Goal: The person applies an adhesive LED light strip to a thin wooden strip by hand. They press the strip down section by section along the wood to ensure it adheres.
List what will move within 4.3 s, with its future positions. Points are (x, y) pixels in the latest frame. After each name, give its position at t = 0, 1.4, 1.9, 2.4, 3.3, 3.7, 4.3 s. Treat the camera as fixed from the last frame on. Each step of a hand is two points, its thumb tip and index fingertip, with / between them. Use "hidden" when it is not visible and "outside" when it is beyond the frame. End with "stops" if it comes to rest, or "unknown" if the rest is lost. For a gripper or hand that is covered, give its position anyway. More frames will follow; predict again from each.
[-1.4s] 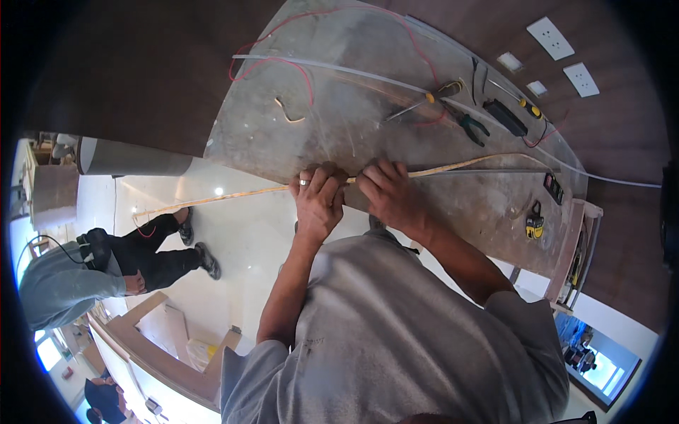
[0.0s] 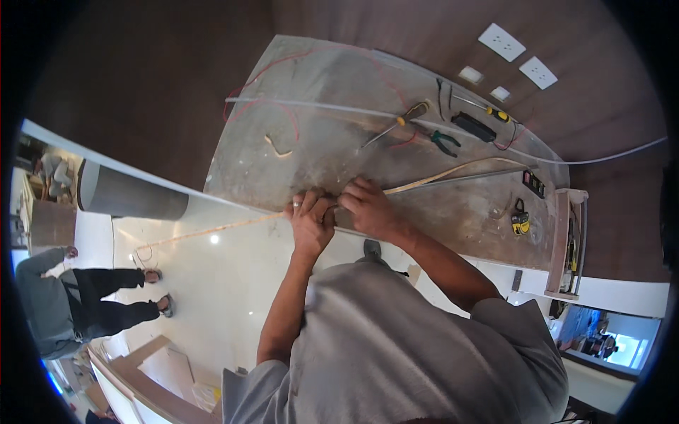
yellow LED light strip: (337, 202) (355, 199) (360, 198) (360, 198) (370, 195) stops
long thin rigid strip: (332, 206) (350, 201) (355, 201) (356, 200) (365, 197) stops
left hand: (329, 210)/(333, 201) (344, 203)/(348, 198) (349, 208)/(353, 197) (350, 210)/(355, 200) (358, 199)/(359, 196) stops
right hand: (352, 207)/(344, 200) (370, 202)/(368, 195) (368, 200)/(368, 194) (375, 204)/(372, 200) (385, 194)/(381, 186) stops

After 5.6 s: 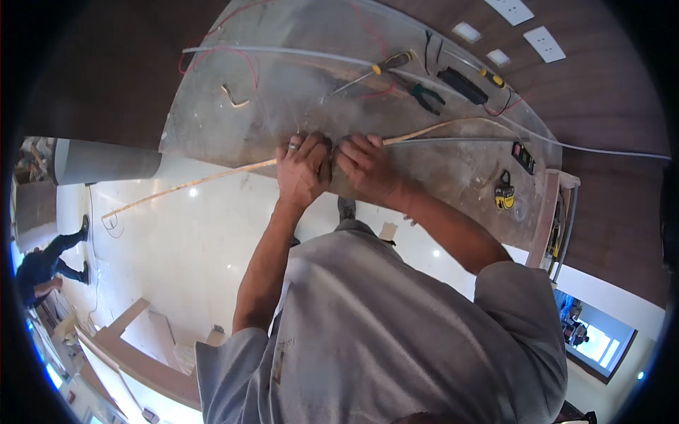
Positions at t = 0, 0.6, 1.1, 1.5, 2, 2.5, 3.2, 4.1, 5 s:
yellow LED light strip: (333, 152) (336, 150) (319, 153) (321, 153) (323, 155) (326, 149) (312, 149) (304, 148) (292, 148)
long thin rigid strip: (329, 153) (331, 152) (314, 155) (318, 155) (320, 157) (322, 151) (308, 151) (300, 150) (285, 152)
left hand: (327, 158)/(328, 150) (327, 157)/(330, 145) (303, 155)/(303, 152) (306, 156)/(308, 153) (309, 159)/(311, 156) (313, 153)/(313, 147) (302, 150)/(300, 141) (291, 150)/(291, 146) (285, 150)/(286, 146)
right hand: (347, 162)/(342, 156) (346, 164)/(339, 151) (342, 164)/(336, 150) (335, 164)/(332, 151) (340, 163)/(334, 154) (339, 159)/(333, 149) (329, 158)/(326, 148) (321, 154)/(317, 146) (305, 158)/(301, 151)

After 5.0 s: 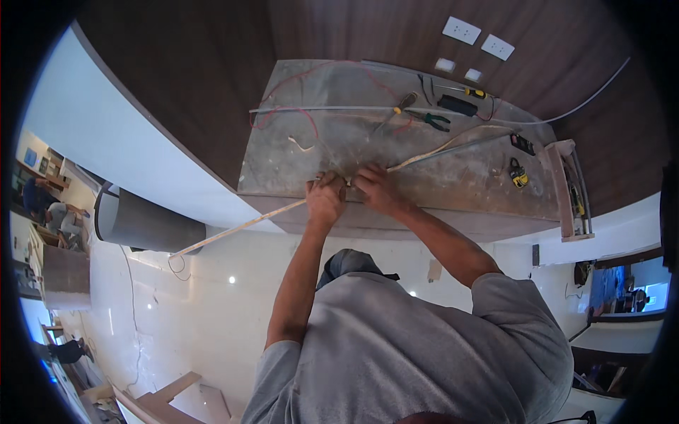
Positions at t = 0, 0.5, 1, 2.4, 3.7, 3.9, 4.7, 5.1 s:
large black and yellow screwdriver: (398, 110) (398, 110) (398, 110) (398, 110) (398, 110) (398, 110) (397, 114) (413, 127)
right hand: (361, 188)/(358, 182) (361, 188)/(355, 179) (357, 189)/(351, 182) (367, 183)/(362, 178) (369, 184)/(369, 180) (369, 183)/(370, 179) (389, 130)/(382, 127) (393, 142)/(386, 137)

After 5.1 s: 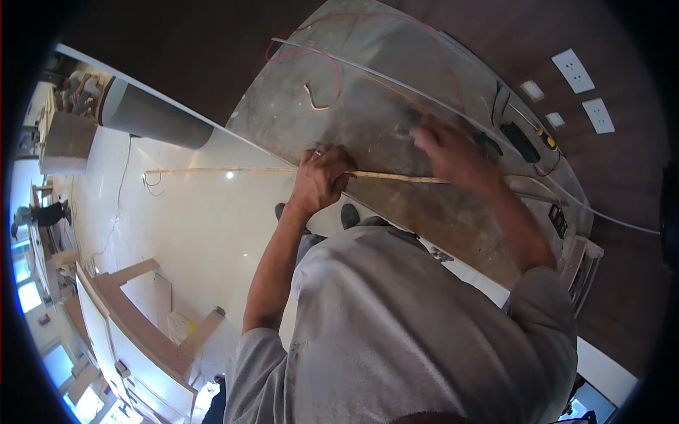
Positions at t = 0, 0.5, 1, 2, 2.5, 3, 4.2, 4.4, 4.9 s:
large black and yellow screwdriver: (454, 145) (421, 192) (421, 190) (418, 193) (416, 184) (410, 187) (431, 199) (428, 195) (436, 184)
left hand: (342, 179)/(350, 168) (347, 177)/(355, 167) (350, 177)/(356, 169) (352, 179)/(355, 170) (352, 174)/(353, 172) (339, 177)/(352, 154) (347, 184)/(358, 152) (349, 185)/(357, 159) (350, 187)/(362, 170)
right hand: (424, 147)/(417, 137) (387, 182)/(382, 173) (389, 184)/(382, 174) (385, 190)/(380, 176) (389, 184)/(380, 176) (377, 182)/(375, 178) (399, 187)/(395, 179) (397, 188)/(392, 181) (404, 191)/(398, 183)

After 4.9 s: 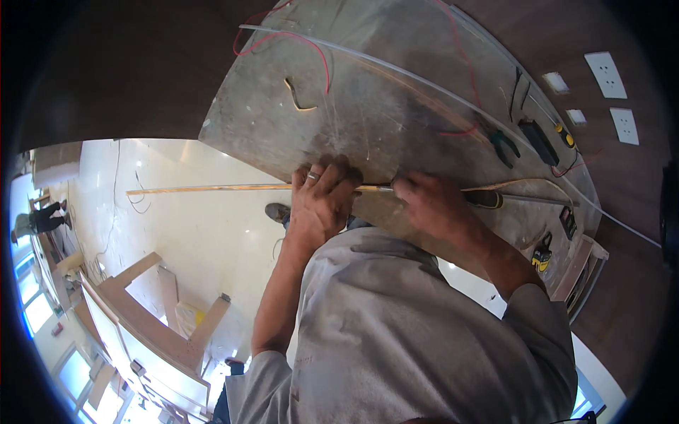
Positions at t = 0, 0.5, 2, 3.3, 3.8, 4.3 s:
yellow LED light strip: (367, 189) (367, 192) (380, 188) (383, 187) (384, 188) (392, 188)
long thin rigid strip: (361, 190) (363, 192) (375, 189) (376, 188) (378, 188) (385, 189)
large black and yellow screwdriver: (446, 195) (444, 193) (450, 189) (460, 200) (461, 194) (462, 191)
left hand: (346, 194)/(359, 176) (354, 196)/(359, 180) (369, 193)/(375, 183) (368, 193)/(376, 175) (369, 193)/(379, 175) (378, 192)/(385, 181)
right hand: (408, 196)/(401, 187) (407, 198)/(399, 194) (415, 194)/(408, 190) (420, 196)/(415, 189) stops

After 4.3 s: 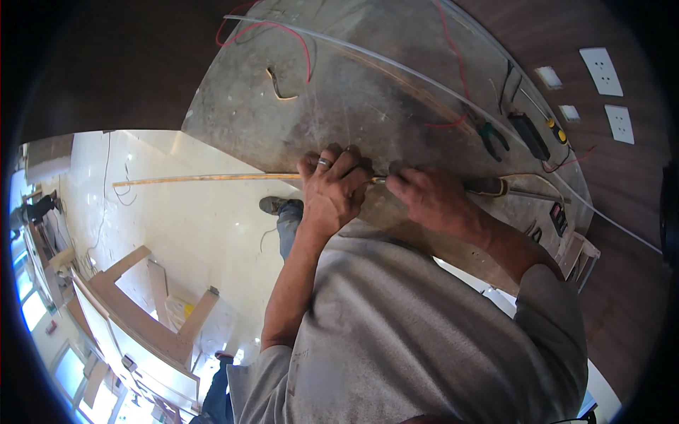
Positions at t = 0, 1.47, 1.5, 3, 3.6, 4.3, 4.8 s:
yellow LED light strip: (376, 179) (382, 177) (382, 177) (403, 180) (401, 179) (400, 179) (393, 177)
long thin rigid strip: (368, 180) (377, 177) (377, 177) (397, 181) (393, 179) (393, 180) (388, 177)
large black and yellow screwdriver: (448, 183) (448, 203) (448, 203) (453, 180) stops
left hand: (362, 183)/(369, 172) (373, 182)/(377, 170) (374, 181)/(378, 169) (384, 185)/(394, 176) (391, 184)/(395, 174) (384, 184)/(390, 177) (387, 182)/(392, 170)
right hand: (405, 189)/(399, 183) (411, 195)/(409, 180) (412, 195)/(411, 180) (416, 178)/(422, 170) (419, 177)/(419, 168) (414, 182)/(414, 170) (413, 176)/(415, 168)

